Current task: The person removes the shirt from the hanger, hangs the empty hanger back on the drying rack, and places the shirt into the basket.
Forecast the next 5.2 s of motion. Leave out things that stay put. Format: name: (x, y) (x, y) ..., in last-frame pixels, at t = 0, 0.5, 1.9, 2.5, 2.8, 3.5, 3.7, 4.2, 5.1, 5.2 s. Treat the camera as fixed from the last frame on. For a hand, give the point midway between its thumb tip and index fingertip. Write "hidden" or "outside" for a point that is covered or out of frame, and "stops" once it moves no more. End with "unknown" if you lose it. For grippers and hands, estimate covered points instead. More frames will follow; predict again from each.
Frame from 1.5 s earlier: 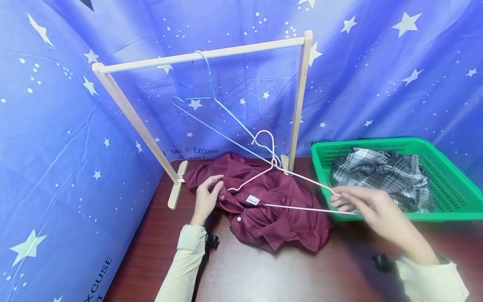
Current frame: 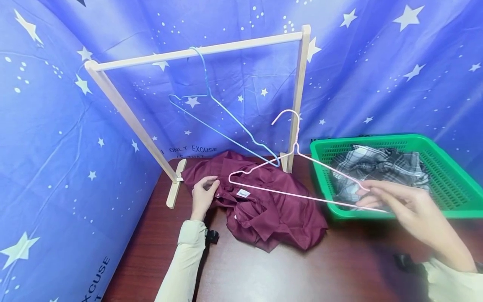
pink wire hanger: (297, 174) (294, 175) (292, 170) (290, 156) (290, 149) (293, 115) (287, 111) (274, 104) (265, 114) (264, 115)
left hand: (223, 178) (193, 167) (161, 152) stops
right hand: (376, 190) (372, 190) (367, 187) (365, 177) (366, 173) (371, 153) (365, 146) (349, 132) (324, 151) (323, 152)

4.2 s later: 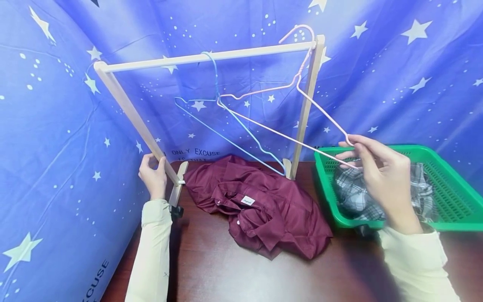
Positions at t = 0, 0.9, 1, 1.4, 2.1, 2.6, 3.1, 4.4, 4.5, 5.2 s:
pink wire hanger: (288, 111) (277, 120) (276, 121) (282, 116) stops
maroon shirt: (259, 207) (259, 207) (259, 207) (259, 207) (259, 207) (259, 207) (251, 209) (251, 211) (251, 211) (251, 215)
right hand: (359, 141) (333, 158) (332, 160) (314, 182) (282, 194) (266, 200) (258, 212) (260, 222) (260, 223) (263, 229)

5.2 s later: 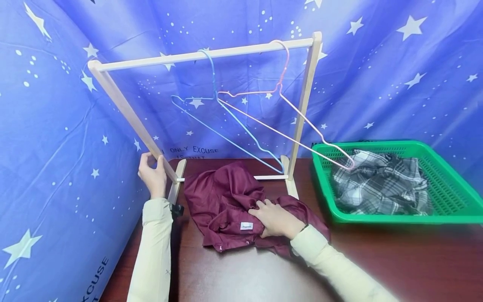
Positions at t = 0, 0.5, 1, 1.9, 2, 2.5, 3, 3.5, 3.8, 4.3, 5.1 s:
maroon shirt: (250, 211) (251, 210) (255, 207) (272, 194) (276, 193) (301, 188) (319, 182) (340, 177) (348, 175) (360, 172) (353, 178)
right hand: (261, 225) (266, 216) (269, 207) (291, 190) (295, 188) (327, 180) (351, 174) (380, 166) (393, 163) (406, 164) (390, 182)

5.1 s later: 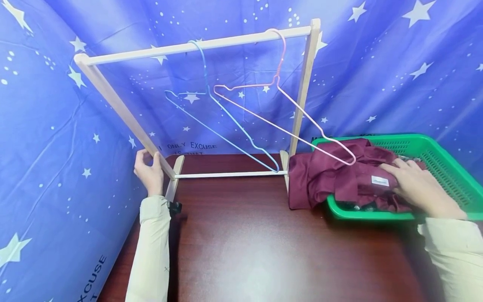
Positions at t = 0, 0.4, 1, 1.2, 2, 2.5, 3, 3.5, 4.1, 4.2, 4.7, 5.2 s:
maroon shirt: (355, 174) (356, 177) (360, 173) (364, 173) (364, 173) (365, 174) (370, 174) (373, 173) (381, 170) (382, 170) (385, 169) (386, 173)
right hand: (393, 179) (388, 184) (390, 178) (382, 175) (313, 187) (299, 193) (314, 182) (321, 176) (358, 172) (363, 175) (363, 185) (368, 188)

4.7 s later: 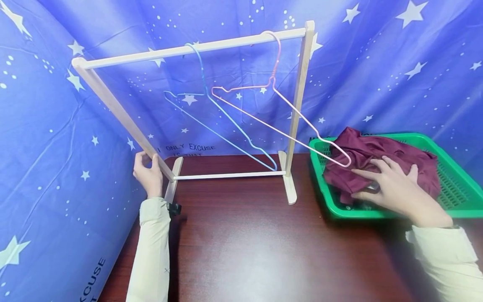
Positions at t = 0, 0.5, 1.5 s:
right hand: (360, 184) (365, 187) (356, 193)

